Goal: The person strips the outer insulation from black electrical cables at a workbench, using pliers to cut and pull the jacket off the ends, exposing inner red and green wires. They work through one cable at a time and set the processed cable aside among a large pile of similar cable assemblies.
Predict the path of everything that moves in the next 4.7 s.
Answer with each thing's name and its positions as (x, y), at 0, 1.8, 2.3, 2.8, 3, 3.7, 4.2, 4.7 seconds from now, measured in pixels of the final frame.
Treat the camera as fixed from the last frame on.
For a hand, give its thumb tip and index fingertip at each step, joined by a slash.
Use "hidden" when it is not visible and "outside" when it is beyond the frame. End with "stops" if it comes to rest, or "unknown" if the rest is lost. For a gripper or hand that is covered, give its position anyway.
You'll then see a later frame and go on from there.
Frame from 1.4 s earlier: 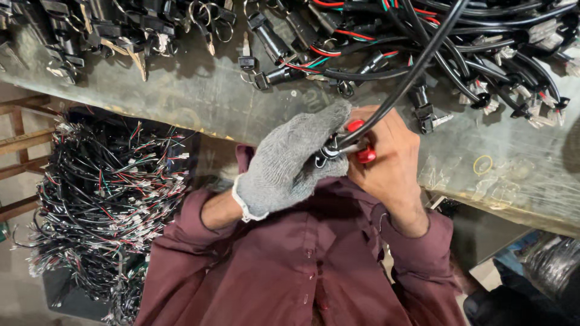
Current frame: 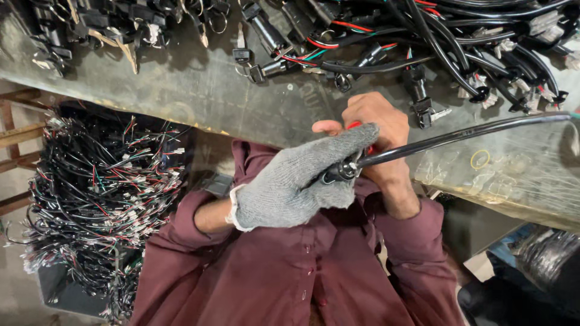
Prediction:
red and yellow pliers: (361, 136) (370, 113) stops
black cable with key switch: hidden hidden (357, 100) (302, 179) (273, 160) (418, 224) (307, 107) (232, 130)
left hand: (339, 192)/(361, 135) (303, 67)/outside (345, 188)/(354, 149) (281, 165)/(282, 148) (288, 170)/(288, 166) (370, 234)/(382, 217) (319, 136)/(320, 113) (317, 152)/(306, 125)
right hand: (319, 128)/(354, 132) outside (399, 111)/(380, 76) (316, 190)/(322, 174) (286, 174)/(291, 159) outside/(529, 264) (321, 138)/(334, 101) (334, 149)/(328, 118)

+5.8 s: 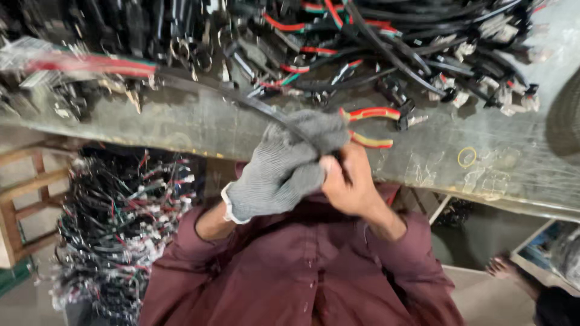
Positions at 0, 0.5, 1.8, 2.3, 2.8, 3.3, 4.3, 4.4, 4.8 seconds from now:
red and yellow pliers: (355, 125) (355, 125) (372, 131) (352, 154) (345, 149) (344, 145) (338, 165) (340, 162) (338, 168)
black cable with key switch: (258, 107) (252, 118) (382, 100) (399, 128) (360, 100) (379, 105) (377, 98) (379, 97) (380, 108)
left hand: (328, 172)/(342, 135) (324, 170)/(334, 136) (320, 155)/(325, 127) (339, 199)/(341, 122) (325, 174)/(315, 116) (335, 186)/(322, 130) (305, 168)/(317, 133) (301, 170)/(320, 132) (306, 164)/(314, 133)
right hand: (324, 161)/(317, 144) (325, 159)/(305, 136) (340, 144)/(362, 123) (323, 148)/(347, 126) (337, 150)/(339, 132) (330, 133)/(337, 123) (324, 166)/(337, 143) (324, 166)/(336, 141) (331, 160)/(334, 138)

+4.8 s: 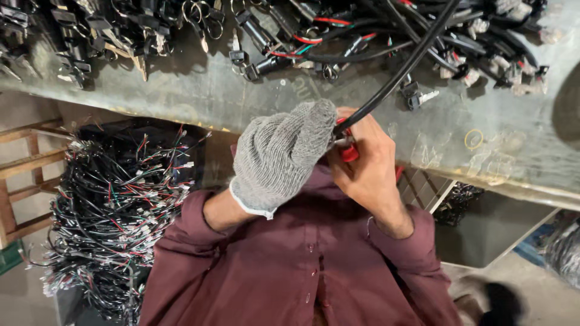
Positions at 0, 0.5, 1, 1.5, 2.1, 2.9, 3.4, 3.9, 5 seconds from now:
red and yellow pliers: (346, 145) (341, 157) (339, 107) (351, 103) stops
black cable with key switch: (390, 86) (399, 163) (192, 79) hidden hidden hidden hidden hidden hidden
black cable with key switch: hidden hidden hidden hidden (369, 134) (279, 154) (409, 237) (319, 69) (351, 70)
left hand: (312, 145)/(323, 109) (326, 211)/(345, 154) (228, 98)/(203, 48) (303, 67)/outside (320, 173)/(331, 153) (256, 161)/(258, 136) (368, 246)/(373, 235) (310, 126)/(326, 104) (319, 175)/(321, 118)
right hand: (337, 142)/(341, 119) (300, 150)/(333, 142) (307, 119)/(345, 82) outside (356, 118)/(386, 89) (286, 178)/(293, 162) outside/(513, 260) (331, 134)/(321, 115) (354, 132)/(338, 117)

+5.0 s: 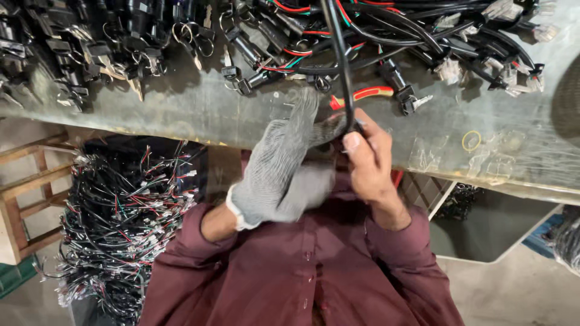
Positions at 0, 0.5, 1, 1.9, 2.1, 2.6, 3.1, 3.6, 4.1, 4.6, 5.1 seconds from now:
red and yellow pliers: (348, 109) (348, 109) (348, 109) (373, 146) (355, 138) (355, 141) (356, 154) (351, 159) (346, 145) (350, 104) (350, 104)
black cable with key switch: (344, 77) (276, 93) (305, 121) (376, 96) (390, 102) (366, 93) (383, 96) (384, 118) (372, 104) hidden hidden
left hand: (317, 183)/(315, 128) (326, 176)/(340, 135) (322, 170)/(330, 151) (333, 171)/(343, 132) (339, 180)/(339, 119) (338, 186)/(326, 112) (311, 167)/(325, 131) (323, 199)/(334, 138) (306, 185)/(318, 134) unknown
right hand: (350, 137)/(335, 122) (331, 156)/(317, 133) (323, 169)/(318, 133) (352, 139)/(350, 125) (342, 136)/(349, 116) (341, 141)/(348, 123) (342, 155)/(365, 146) (313, 147)/(336, 135) (329, 144)/(340, 133) (353, 42)/(367, 11) (402, 113)/(416, 91)

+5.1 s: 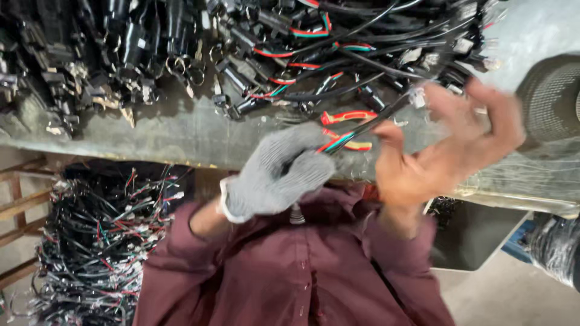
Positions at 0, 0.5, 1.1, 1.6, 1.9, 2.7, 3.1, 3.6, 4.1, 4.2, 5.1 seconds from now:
red and yellow pliers: (335, 128) (335, 128) (335, 128) (335, 128) (335, 128) (335, 128) (335, 128) (335, 128) (335, 128) (335, 128) (337, 147)
black cable with key switch: (367, 125) (260, 250) (340, 197) (370, 196) (295, 134) (276, 111) (271, 118) (302, 167) (255, 131) (278, 96) (362, 115)
left hand: (325, 167)/(335, 157) (308, 171)/(323, 156) (322, 219)/(329, 212) (318, 192)/(320, 173) (300, 155)/(299, 134) (321, 176)/(314, 137) (305, 185)/(303, 158) (307, 207)/(317, 178) (312, 173)/(314, 154) (310, 168)/(311, 133) (317, 192)/(303, 140)
right hand: (378, 134)/(389, 115) (279, 243)/(271, 232) (353, 225)/(335, 188) (501, 206)/(486, 167) (323, 158)/(312, 144) (336, 159)/(329, 134) (326, 168)/(316, 160) (313, 194)/(287, 175) (323, 169)/(321, 146) (319, 161)/(327, 145) (330, 149)/(327, 130)

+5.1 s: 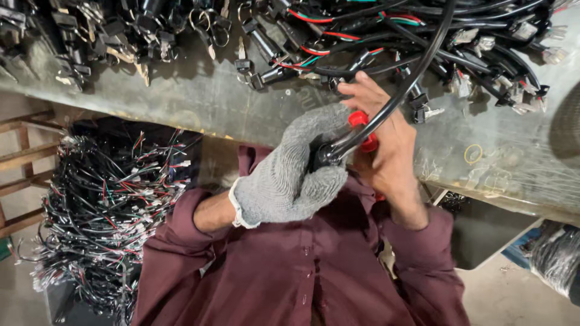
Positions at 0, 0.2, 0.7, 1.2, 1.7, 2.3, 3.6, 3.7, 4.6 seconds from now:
red and yellow pliers: (362, 132) (361, 142) (355, 139) (363, 151) (352, 156) (349, 136) (366, 107) stops
black cable with key switch: (397, 100) (399, 104) (380, 100) (386, 100) (380, 102) (380, 92) hidden hidden hidden
black cable with key switch: hidden hidden hidden hidden hidden hidden (319, 160) (327, 180) (394, 173)
left hand: (334, 177)/(329, 120) (337, 175)/(330, 109) (334, 184)/(332, 114) (335, 174)/(334, 130) (316, 161)/(328, 121) (314, 166)/(319, 111) (332, 136)/(341, 146) (336, 161)/(340, 159) (376, 198)/(383, 170)
right hand: (352, 134)/(352, 113) (336, 134)/(358, 120) (347, 140)/(351, 122) (342, 143)/(366, 136) (338, 158)/(356, 143) (332, 138)/(346, 120) (358, 180)/(334, 182) (324, 194)/(309, 183) outside/(516, 221)

